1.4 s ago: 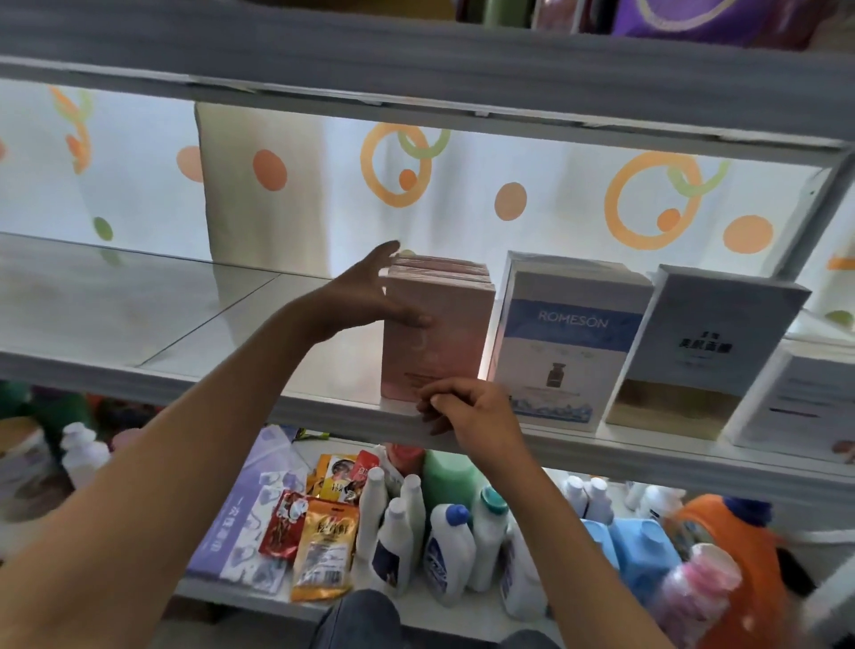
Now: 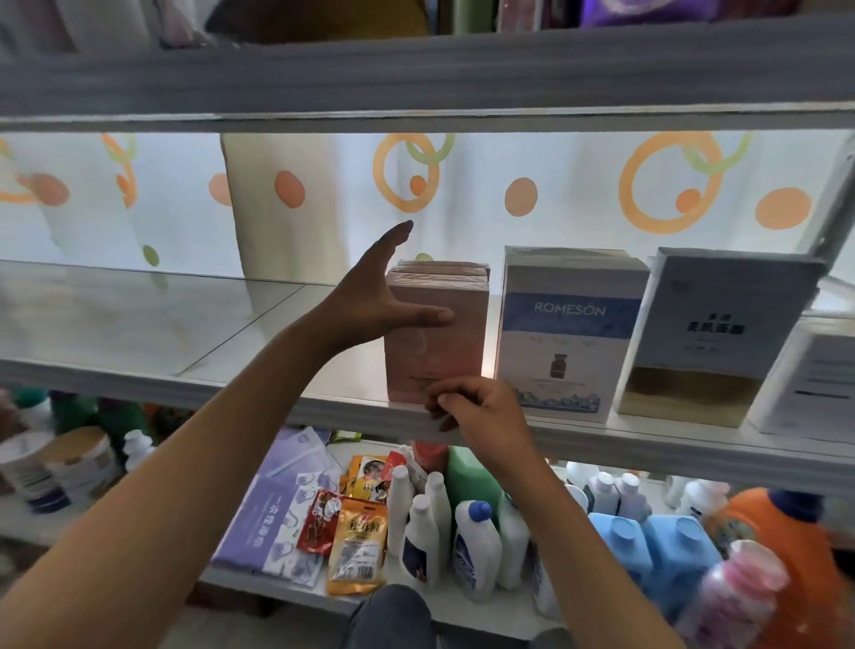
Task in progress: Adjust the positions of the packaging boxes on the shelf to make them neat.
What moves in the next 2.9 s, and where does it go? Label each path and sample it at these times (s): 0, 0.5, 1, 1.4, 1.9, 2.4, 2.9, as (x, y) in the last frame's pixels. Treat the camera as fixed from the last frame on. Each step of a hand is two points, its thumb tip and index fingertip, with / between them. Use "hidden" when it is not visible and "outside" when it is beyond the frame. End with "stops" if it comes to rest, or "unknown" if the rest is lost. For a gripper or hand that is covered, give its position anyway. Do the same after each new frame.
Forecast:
pink packaging box: (436, 344) (459, 299) stops
silver and gold face mask box: (712, 341) (712, 341) (713, 340) (707, 339) (708, 348) (705, 347) (709, 361)
left hand: (453, 311)/(412, 222) (728, 293)/(702, 209) (768, 316)/(720, 277) (741, 317)/(719, 303) (753, 326)/(725, 309) outside/(814, 249) outside
right hand: (444, 395)/(424, 391) (601, 405)/(592, 394) (733, 425)/(720, 415) (729, 421)/(717, 411) (715, 422)/(710, 416) (715, 419)/(708, 414) (854, 445)/(836, 430)

